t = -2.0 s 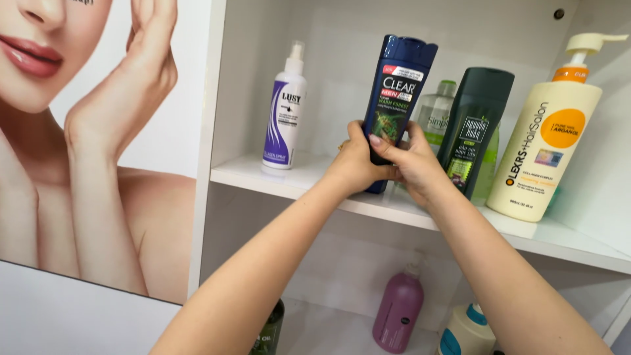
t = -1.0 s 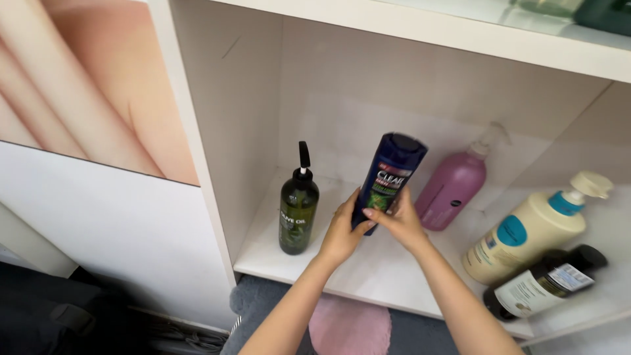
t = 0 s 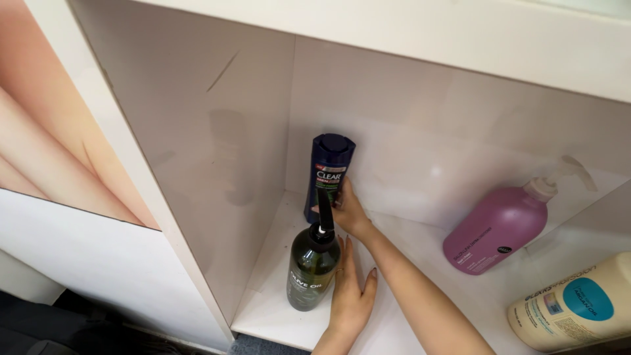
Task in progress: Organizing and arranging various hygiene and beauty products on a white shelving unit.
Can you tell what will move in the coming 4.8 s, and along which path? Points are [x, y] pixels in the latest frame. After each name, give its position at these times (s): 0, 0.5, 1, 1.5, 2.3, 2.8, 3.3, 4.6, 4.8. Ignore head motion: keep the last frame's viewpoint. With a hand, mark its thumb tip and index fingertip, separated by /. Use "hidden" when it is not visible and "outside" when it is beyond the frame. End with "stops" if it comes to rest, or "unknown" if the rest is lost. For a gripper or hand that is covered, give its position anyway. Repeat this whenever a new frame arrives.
pink pump bottle: [498, 227] [498, 227] [484, 217] [465, 213] [399, 203] [421, 207] stops
left hand: [373, 273]/[345, 240] [341, 261]/[340, 247] [391, 264]/[394, 257] [414, 245]/[410, 226] [391, 238]/[368, 201] [382, 269]/[355, 242] unknown
right hand: [315, 208]/[330, 174] [363, 248]/[364, 229] [441, 244]/[524, 240] [426, 246]/[468, 227] [371, 237]/[415, 215] [389, 287]/[436, 257] unknown

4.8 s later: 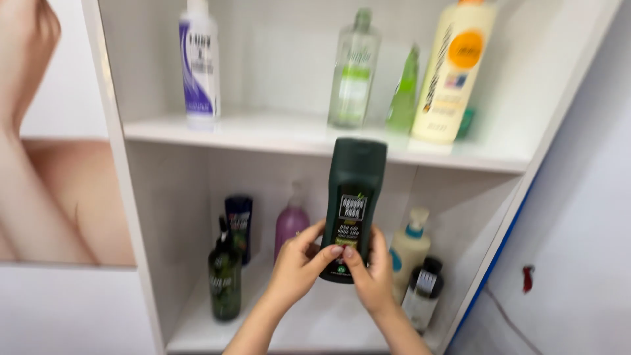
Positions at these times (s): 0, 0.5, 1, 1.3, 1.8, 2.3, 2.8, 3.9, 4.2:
navy Clear Men shampoo bottle: [239, 225] [239, 225] [239, 225] [248, 224] [238, 223] [236, 223] [235, 224] [227, 213] [227, 213]
dark green Nguyen Xuan shampoo bottle: [351, 209] [295, 279] [271, 246] [266, 236] [259, 230] [257, 228] [256, 223] [250, 217] [250, 217]
left hand: [339, 248]/[332, 219] [293, 304]/[289, 289] [204, 276]/[200, 263] [243, 256]/[236, 243] [240, 258]/[233, 241] [240, 263]/[221, 243] [232, 267]/[219, 248] [199, 320]/[200, 306] [271, 318]/[271, 303]
right hand: [348, 247]/[356, 224] [298, 304]/[302, 290] [267, 273]/[278, 260] [263, 266]/[275, 253] [260, 257]/[272, 243] [258, 256]/[274, 237] [256, 258]/[276, 239] [259, 293]/[258, 280] [299, 305]/[302, 289]

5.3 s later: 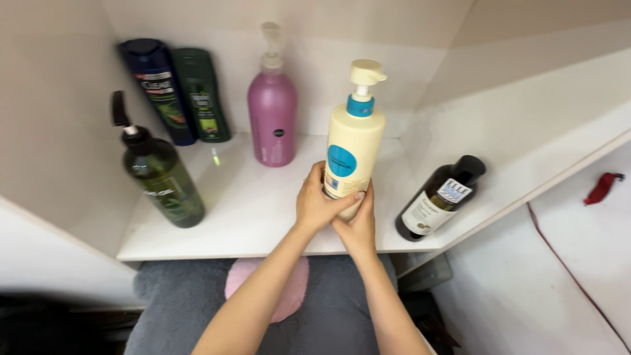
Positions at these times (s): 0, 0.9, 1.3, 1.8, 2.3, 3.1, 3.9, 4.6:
cream pump bottle with teal label: [350, 158] [330, 169] [329, 168] [326, 176] [329, 188] [260, 184] hidden outside
left hand: [362, 196]/[333, 165] [316, 190]/[314, 171] [309, 186]/[313, 170] [324, 210]/[310, 175] [333, 231]/[316, 185] [262, 228]/[241, 192] unknown
right hand: [326, 209]/[365, 174] [320, 216]/[331, 185] [323, 212]/[330, 186] [316, 226]/[330, 191] [312, 243]/[338, 199] [246, 233]/[273, 189] unknown

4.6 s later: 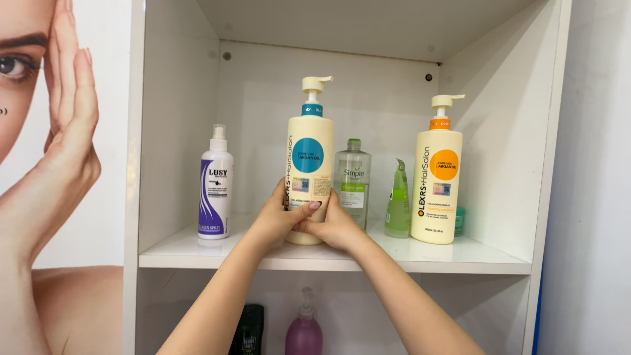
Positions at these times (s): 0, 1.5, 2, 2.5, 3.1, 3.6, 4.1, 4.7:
cream pump bottle with teal label: [309, 177] [289, 177] stops
cream pump bottle with orange label: [437, 185] [436, 173] [434, 275] outside outside [393, 349] stops
left hand: [319, 206]/[299, 179] [439, 217]/[401, 173] outside/[393, 272] outside outside outside outside outside
right hand: [293, 225]/[315, 183] [427, 190]/[464, 165] [431, 347]/[452, 269] outside outside outside outside outside

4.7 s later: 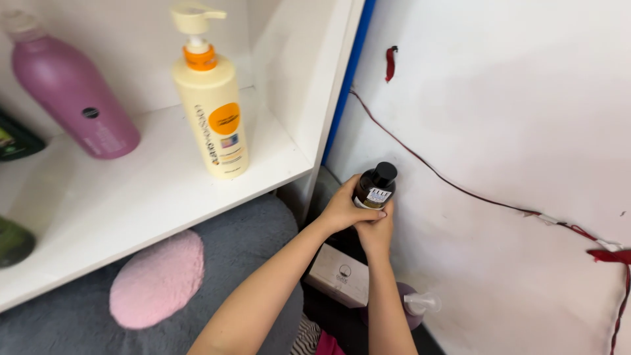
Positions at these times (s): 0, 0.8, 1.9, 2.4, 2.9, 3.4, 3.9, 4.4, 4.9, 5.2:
cream pump bottle with teal label: hidden hidden hidden hidden hidden hidden hidden [287, 99] [273, 114] [274, 112]
cream pump bottle with orange label: [214, 116] [214, 116] [214, 116] [214, 116] [214, 116] [214, 116] [214, 116] [196, 113] [223, 121] [222, 120]
dark brown Cocoon bottle: [374, 190] [359, 218] hidden hidden hidden hidden hidden hidden hidden [361, 232]
left hand: [380, 216]/[369, 177] [356, 231]/[357, 207] [230, 116]/[231, 84] unknown
right hand: [353, 211]/[377, 192] [347, 228]/[374, 210] [240, 87]/[241, 54] unknown

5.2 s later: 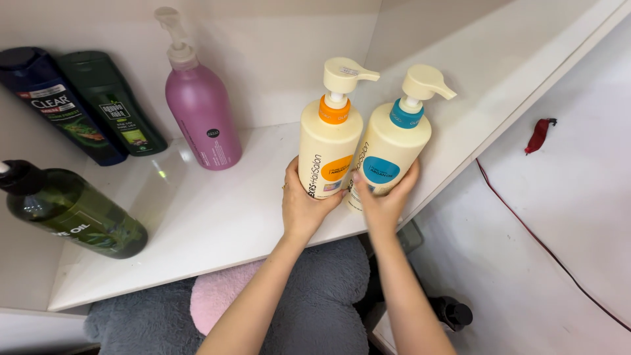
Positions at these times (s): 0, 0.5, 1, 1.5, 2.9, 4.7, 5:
cream pump bottle with teal label: [387, 158] [383, 148] [389, 150] [389, 162] [393, 217] stops
cream pump bottle with orange label: [328, 151] [323, 152] [314, 155] [318, 172] [315, 212] stops
left hand: [345, 192]/[302, 157] [339, 195]/[298, 157] [330, 198]/[291, 159] [328, 218]/[293, 176] outside unknown
right hand: [354, 175]/[411, 152] [355, 181]/[382, 152] [354, 182]/[389, 156] [353, 198]/[403, 172] outside unknown

